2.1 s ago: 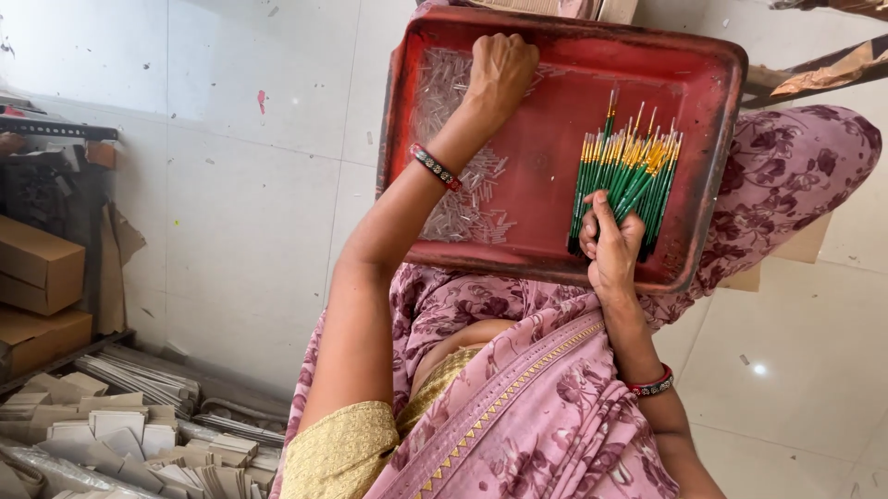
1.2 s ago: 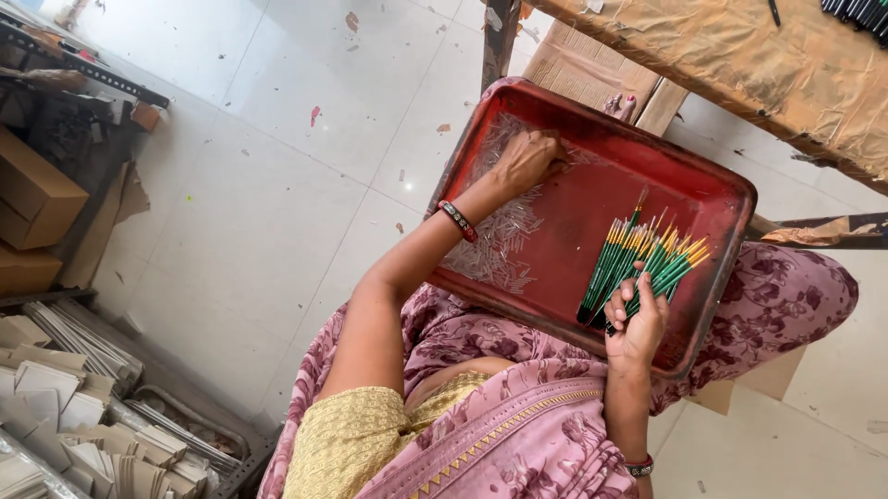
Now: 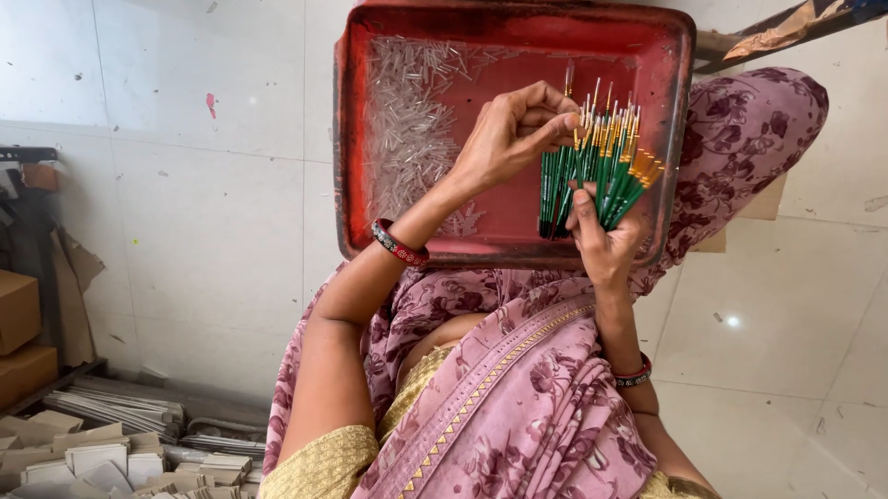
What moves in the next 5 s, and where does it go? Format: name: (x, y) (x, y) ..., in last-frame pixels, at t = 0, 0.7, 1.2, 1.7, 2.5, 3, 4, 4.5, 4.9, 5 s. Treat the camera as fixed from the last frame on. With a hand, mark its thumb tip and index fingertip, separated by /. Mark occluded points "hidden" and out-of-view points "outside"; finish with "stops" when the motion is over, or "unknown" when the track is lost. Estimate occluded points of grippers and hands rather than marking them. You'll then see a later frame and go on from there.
bunch of green paintbrushes: (620, 194) (638, 194) (600, 189) (622, 185) (627, 171) (646, 171) (622, 183) (630, 210) (605, 193) (609, 190)
left hand: (570, 118)/(574, 113) (575, 117)/(594, 107) (570, 121)/(574, 105) (576, 123)/(586, 116) (517, 106)/(512, 88) (439, 136)/(433, 133) (516, 131)/(523, 119) (570, 127)/(590, 119) (570, 131)/(574, 125) (562, 127)/(564, 109)
right hand: (585, 195)/(582, 191) (586, 200)/(584, 198) (579, 183)/(582, 180) (595, 189)/(578, 187) (620, 175)/(616, 166) (622, 175)/(630, 153) (604, 189)/(585, 184) (579, 213)/(593, 221) (577, 194)/(573, 195) (587, 185)/(589, 183)

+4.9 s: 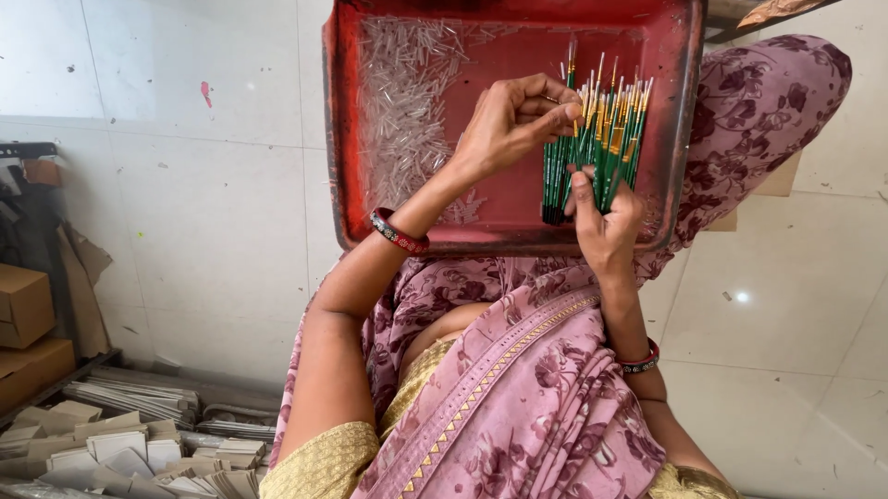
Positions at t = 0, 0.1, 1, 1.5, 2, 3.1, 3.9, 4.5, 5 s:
bunch of green paintbrushes: (608, 173) (611, 170) (626, 181) (631, 164) (617, 184) (618, 172) (647, 151) (621, 157) (614, 183)
left hand: (569, 108)/(574, 101) (562, 104)/(564, 85) (576, 104)/(588, 98) (563, 109)/(563, 95) (571, 88)/(593, 83) (575, 99)/(596, 94) (497, 99)/(494, 93) (505, 148)/(493, 137) (574, 125)/(590, 112)
right hand: (578, 175)/(574, 176) (588, 165)/(590, 163) (586, 180)/(583, 180) (612, 167)/(589, 162) (584, 185)/(572, 183) (589, 184)/(582, 177) (632, 156)/(641, 138) (609, 171)/(589, 157) (585, 193)/(570, 191)

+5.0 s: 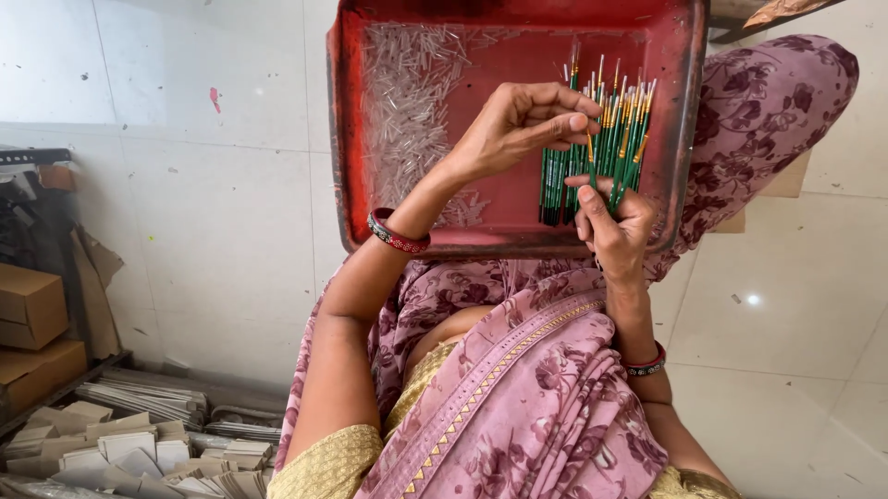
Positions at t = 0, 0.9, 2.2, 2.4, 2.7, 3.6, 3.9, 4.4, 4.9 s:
bunch of green paintbrushes: (616, 176) (651, 155) (707, 149) (649, 156) (593, 161) (576, 160) hidden hidden hidden
pile of capped green paintbrushes: (586, 155) (586, 155) (586, 155) (586, 155) (586, 155) (586, 155) (586, 155) (568, 147) (547, 146)
left hand: (576, 117)/(592, 104) (569, 116)/(567, 87) (470, 139)/(466, 132) (480, 122)/(483, 121) (564, 117)/(577, 100) (581, 115)/(566, 117) (567, 105)/(548, 107) (570, 153)/(542, 139) (580, 152)/(556, 126)
right hand: (587, 185)/(572, 184) (629, 155)/(627, 131) (655, 145)/(676, 134) (626, 156)/(628, 141) (589, 174)/(575, 166) (569, 173)/(561, 162) (623, 147)/(634, 126) (644, 68)/(615, 29) (644, 76)/(635, 78)

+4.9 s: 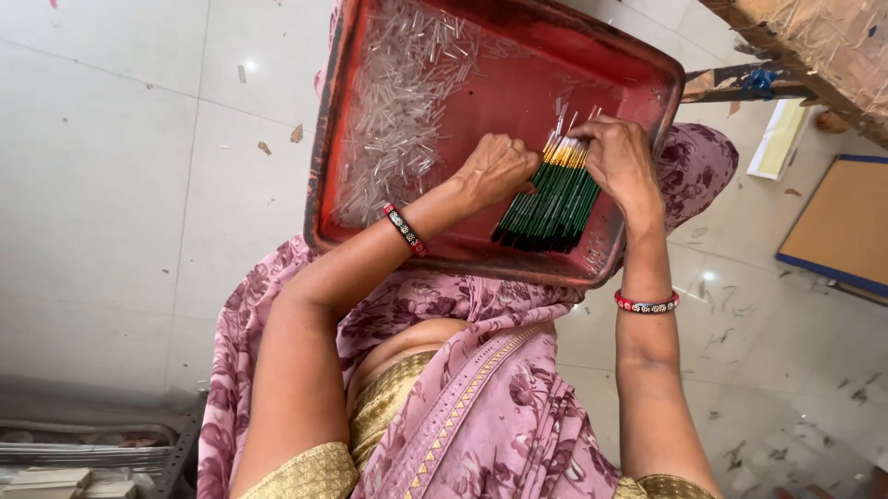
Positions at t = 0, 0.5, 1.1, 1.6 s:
pile of capped green paintbrushes: (552, 194) (558, 199) (580, 195) (591, 200)
single green paintbrush: (556, 137) hidden hidden (507, 132)
left hand: (532, 193)/(518, 167) (550, 206)/(531, 182) (561, 192)/(558, 190) (578, 190)/(577, 182)
right hand: (600, 148)/(594, 147) (596, 107)/(614, 82) (593, 88)/(587, 64) (506, 55)/(489, 8)

